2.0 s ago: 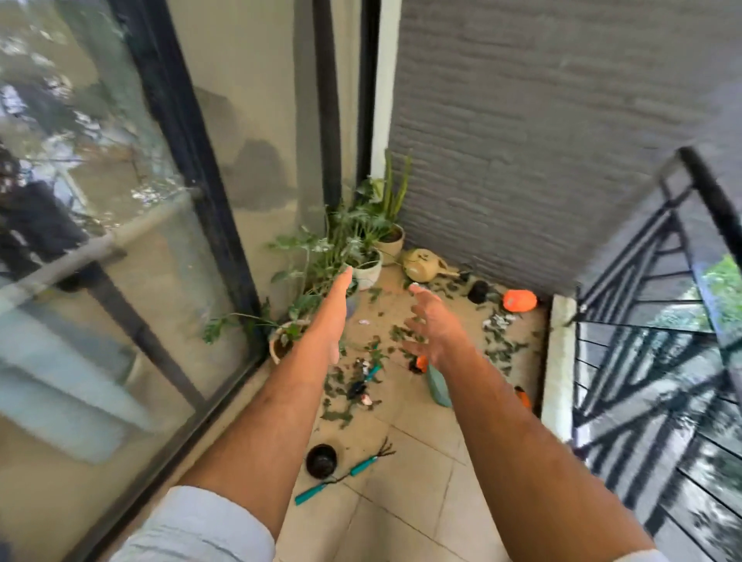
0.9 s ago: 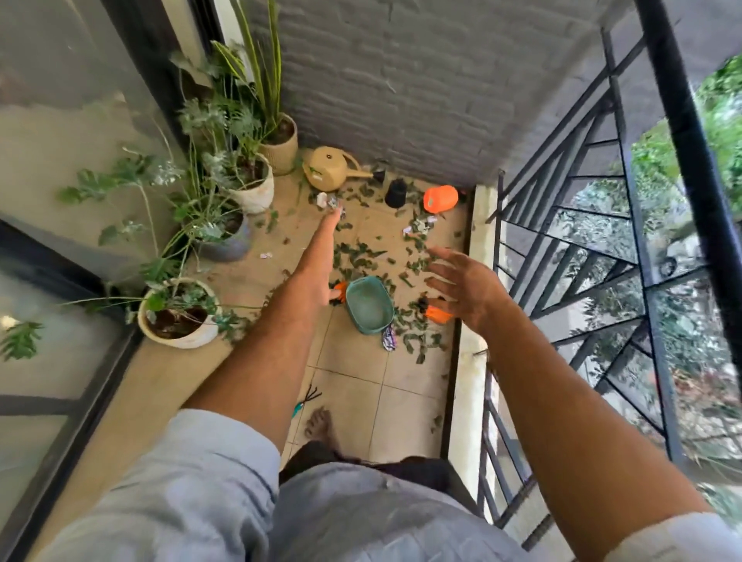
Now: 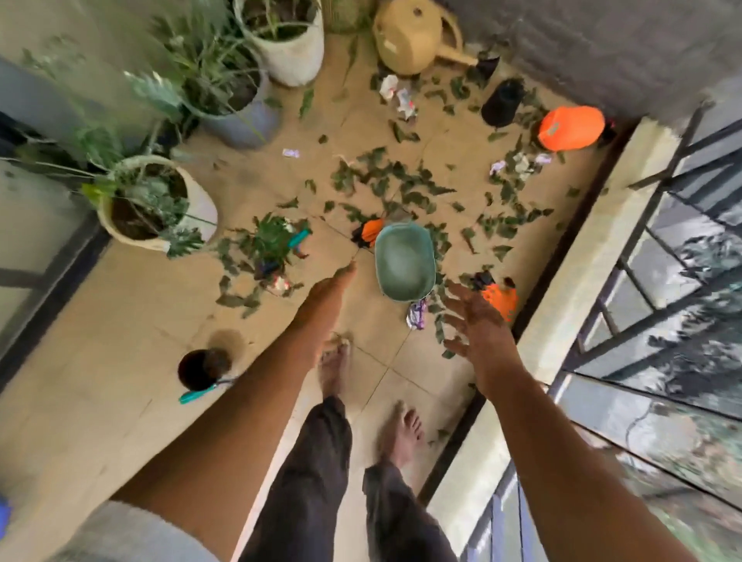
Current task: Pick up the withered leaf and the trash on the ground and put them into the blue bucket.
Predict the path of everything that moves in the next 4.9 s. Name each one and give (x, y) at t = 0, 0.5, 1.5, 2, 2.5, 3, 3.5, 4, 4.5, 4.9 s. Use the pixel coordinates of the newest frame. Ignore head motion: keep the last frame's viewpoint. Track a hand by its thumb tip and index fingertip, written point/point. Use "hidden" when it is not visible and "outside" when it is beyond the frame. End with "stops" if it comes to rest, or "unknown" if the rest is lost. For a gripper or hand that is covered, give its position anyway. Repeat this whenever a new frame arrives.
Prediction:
blue plastic basket: (406, 262) (410, 259) (346, 249) (338, 241) (301, 174) (204, 281) (200, 403) (227, 370) (231, 353) (236, 350)
left hand: (356, 259)/(343, 271) (347, 342)/(338, 325) (362, 348)/(344, 330) (355, 332)/(339, 316) (336, 335)/(322, 318) (331, 342)/(320, 332) (331, 340)/(314, 325) (341, 345)/(331, 327) (334, 340)/(331, 330) (317, 336)/(307, 326)
right hand: (463, 300)/(449, 288) (373, 299)/(386, 286) (376, 244)/(365, 245) (361, 237)/(353, 235) (311, 270)/(303, 250) (262, 309)/(256, 267) (280, 284)/(268, 264) (299, 278)/(292, 265) (297, 283)/(291, 274) (290, 289)/(284, 280)

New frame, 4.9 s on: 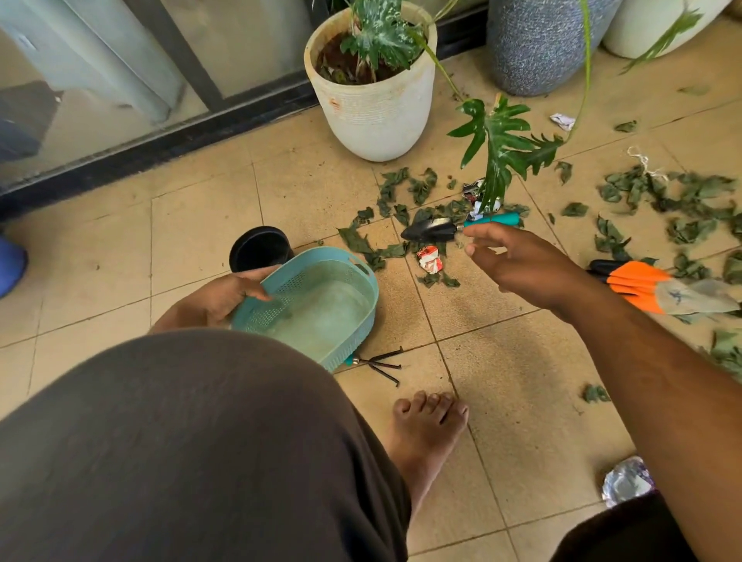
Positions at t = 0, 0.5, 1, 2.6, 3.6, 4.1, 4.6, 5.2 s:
blue plastic basket: (311, 308) (324, 299) stops
purple and silver foil wrapper: (627, 481) (627, 481) (627, 481) (639, 379) (540, 350) (567, 334) (576, 336) (571, 318)
bunch of withered leaves: hidden hidden hidden hidden (633, 383) (646, 326) (700, 312) (653, 301)
left hand: (426, 367)/(419, 342) (307, 252)/(289, 257) (444, 214)/(439, 228) (701, 394)/(713, 375) (644, 371)/(628, 367) (539, 464)/(522, 400) (530, 455)/(513, 398) (531, 457)/(517, 397)
right hand: (467, 243)/(462, 229) (466, 234)/(463, 218) (593, 255)/(573, 242) (711, 399)/(692, 378) (662, 390)/(653, 385) (689, 335)/(684, 326) outside (687, 313)/(692, 307)

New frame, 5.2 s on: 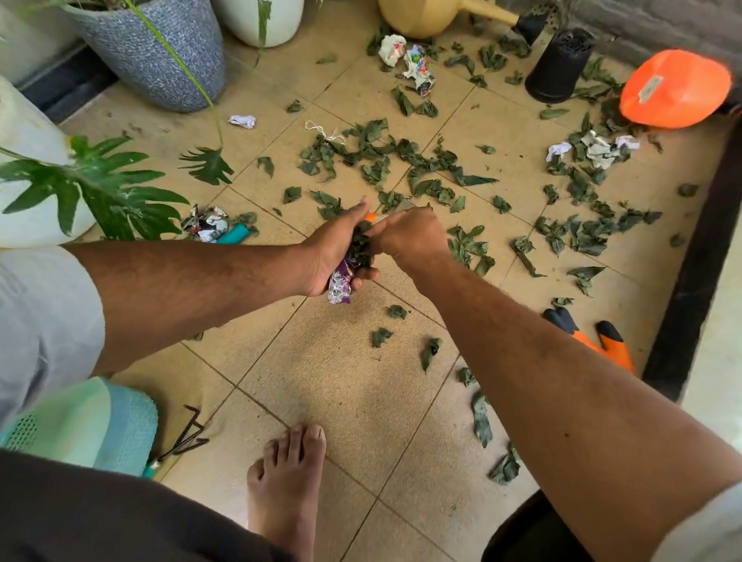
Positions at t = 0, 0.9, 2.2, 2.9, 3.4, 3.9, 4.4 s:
purple and silver foil wrapper: (340, 285) (310, 317) (299, 316) (341, 302) (388, 299) (391, 316) (383, 327)
bunch of withered leaves: (359, 247) (344, 293) (334, 302) (362, 271) (415, 276) (430, 300) (422, 314)
left hand: (362, 424)/(332, 381) (366, 287)/(359, 284) (364, 280)/(346, 298) (359, 412)/(326, 382) (357, 386)/(342, 379) (449, 293)/(443, 302) (444, 303)/(435, 313)
right hand: (373, 247)/(372, 241) (402, 332)/(407, 326) (388, 320)/(384, 310) (371, 260)/(377, 255) (437, 271)/(434, 271) (523, 467)/(491, 478) (521, 379)/(468, 366)

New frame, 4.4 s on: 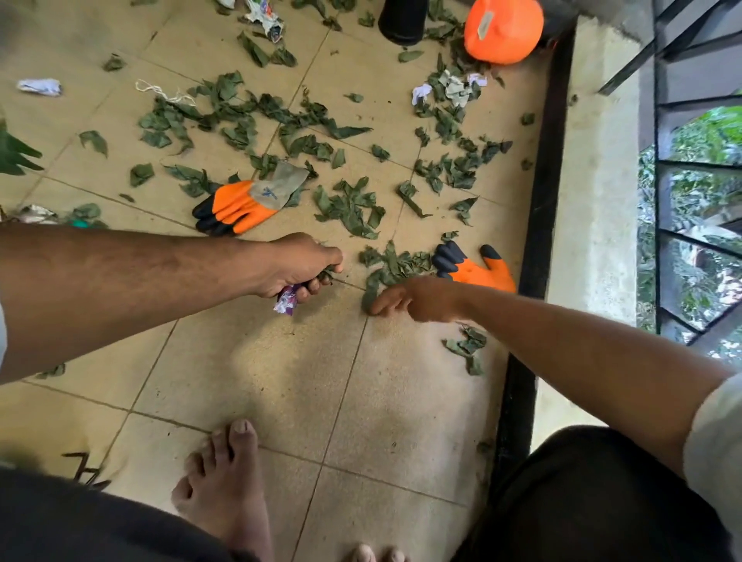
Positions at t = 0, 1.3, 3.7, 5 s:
purple and silver foil wrapper: (286, 299) (268, 300) (270, 239) (217, 264)
bunch of withered leaves: (323, 276) (308, 272) (280, 195) (239, 228)
left hand: (342, 260)/(336, 271) (326, 261)/(320, 272) (283, 165)/(282, 177) (250, 201)/(245, 208)
right hand: (427, 312)/(379, 315) (374, 308)/(350, 265) (287, 188)/(302, 154) (279, 291)/(295, 271)

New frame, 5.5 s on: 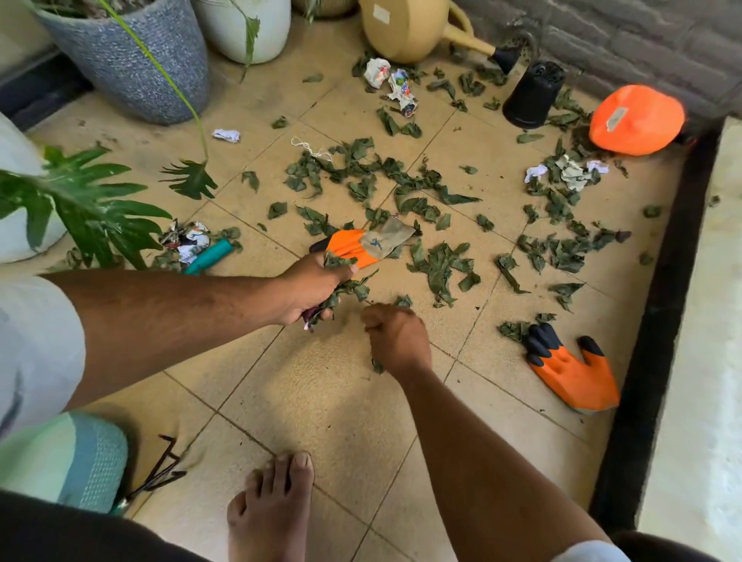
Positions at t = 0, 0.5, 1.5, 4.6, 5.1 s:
purple and silver foil wrapper: (305, 310) (287, 322) (318, 317) (312, 302) (319, 299)
bunch of withered leaves: (333, 278) (319, 284) (348, 286) (344, 271) (350, 267)
right hand: (380, 324)/(363, 318) (416, 285)/(416, 290) (379, 356)/(399, 353) unknown

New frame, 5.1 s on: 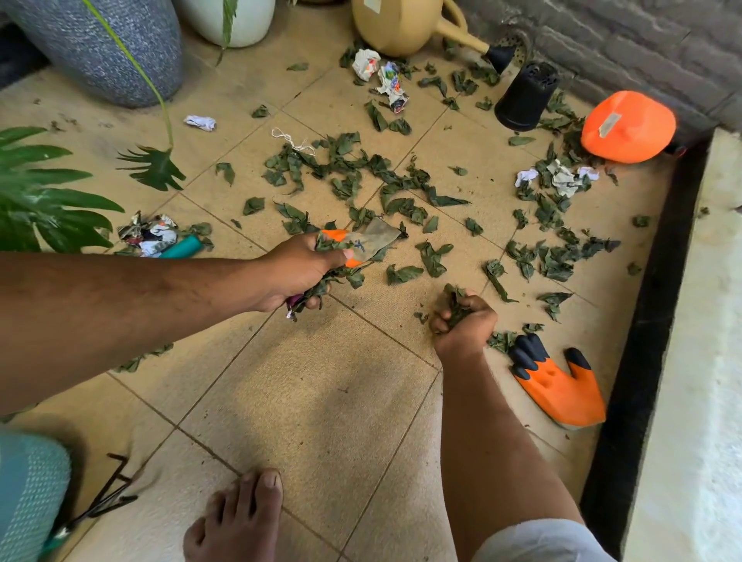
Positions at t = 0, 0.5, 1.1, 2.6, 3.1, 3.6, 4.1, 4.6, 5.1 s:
purple and silver foil wrapper: (293, 305) (280, 296) (271, 301) hidden (249, 301) (276, 315) (273, 314) (262, 317) (251, 319)
bunch of withered leaves: (328, 271) (313, 267) (307, 268) hidden (288, 268) (320, 280) (315, 283) (307, 285) (294, 282)
bunch of withered leaves: hidden (434, 278) (443, 280) (464, 301) (431, 265) (463, 311) (440, 330) (445, 319) (422, 300)
left hand: (353, 251)/(347, 248) (339, 242)/(330, 247) (329, 245)/(321, 247) unknown

